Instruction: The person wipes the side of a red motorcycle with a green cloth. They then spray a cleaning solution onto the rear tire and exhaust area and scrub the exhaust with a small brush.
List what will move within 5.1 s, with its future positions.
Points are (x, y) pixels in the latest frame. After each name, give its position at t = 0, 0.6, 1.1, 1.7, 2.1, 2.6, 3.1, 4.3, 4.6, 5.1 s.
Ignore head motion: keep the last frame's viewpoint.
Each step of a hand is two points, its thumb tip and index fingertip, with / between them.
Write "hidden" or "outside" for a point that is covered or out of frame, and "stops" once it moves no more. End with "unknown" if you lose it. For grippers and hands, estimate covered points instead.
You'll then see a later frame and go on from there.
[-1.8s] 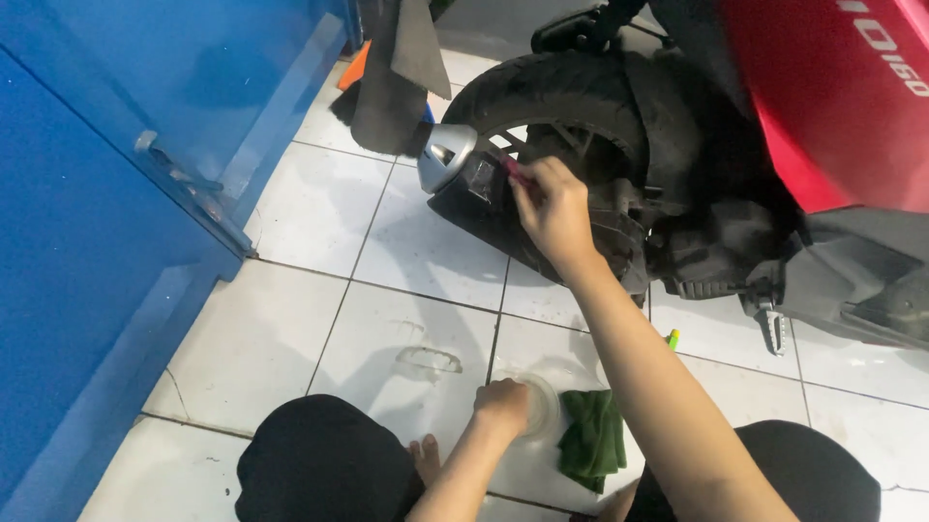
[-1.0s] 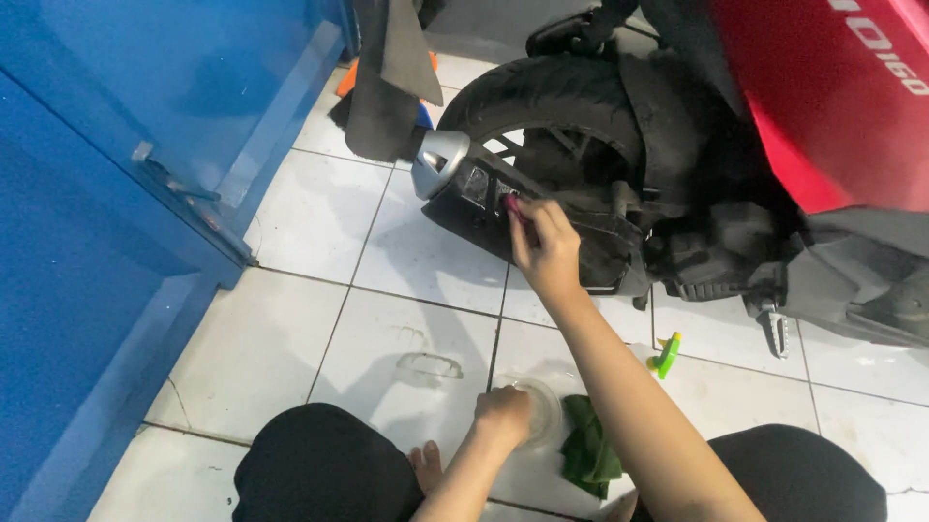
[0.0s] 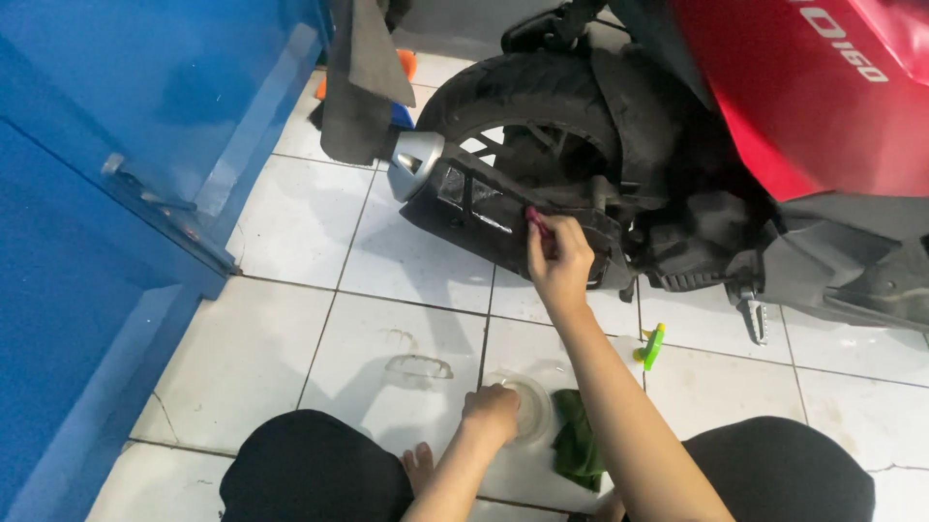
small pink brush: (536, 219) (553, 233) (556, 235) (565, 244) (531, 232) (559, 247) (502, 215) (500, 176) (561, 203) (591, 216)
right hand: (536, 224)/(536, 223) (552, 239)/(552, 236) (556, 242)/(556, 234) (567, 253)/(566, 247) (534, 240)/(533, 235) (558, 256)/(558, 250) (502, 222)/(501, 216) (505, 180)/(501, 176) (567, 209)/(556, 204) (591, 226)/(590, 216)

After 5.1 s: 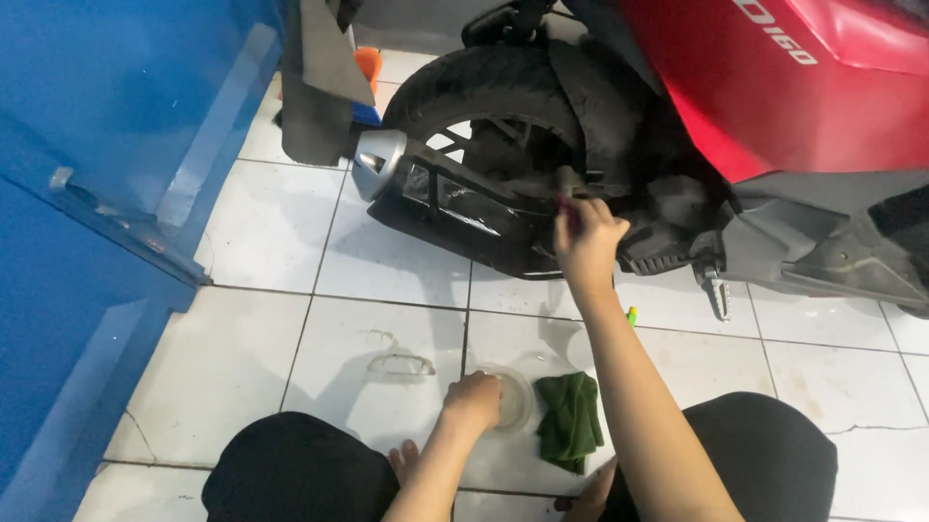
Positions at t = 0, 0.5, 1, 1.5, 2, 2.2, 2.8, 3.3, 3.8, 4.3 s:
small pink brush: (563, 204) (584, 203) (585, 196) (601, 214) (602, 223) (600, 219) (595, 222) (610, 244) (608, 248) (610, 255)
left hand: (487, 404)/(493, 401) (497, 410)/(494, 413) (492, 408)/(495, 409) (494, 410)/(486, 418) (490, 409)/(488, 420) (495, 410)/(498, 401) stops
right hand: (564, 215)/(562, 205) (587, 209)/(584, 207) (586, 203)/(583, 193) (602, 220)/(600, 220) (604, 227)/(602, 224) (592, 226)/(602, 215) (595, 233)/(597, 219) (610, 252)/(609, 247) (609, 256)/(607, 251) (603, 259)/(600, 261)

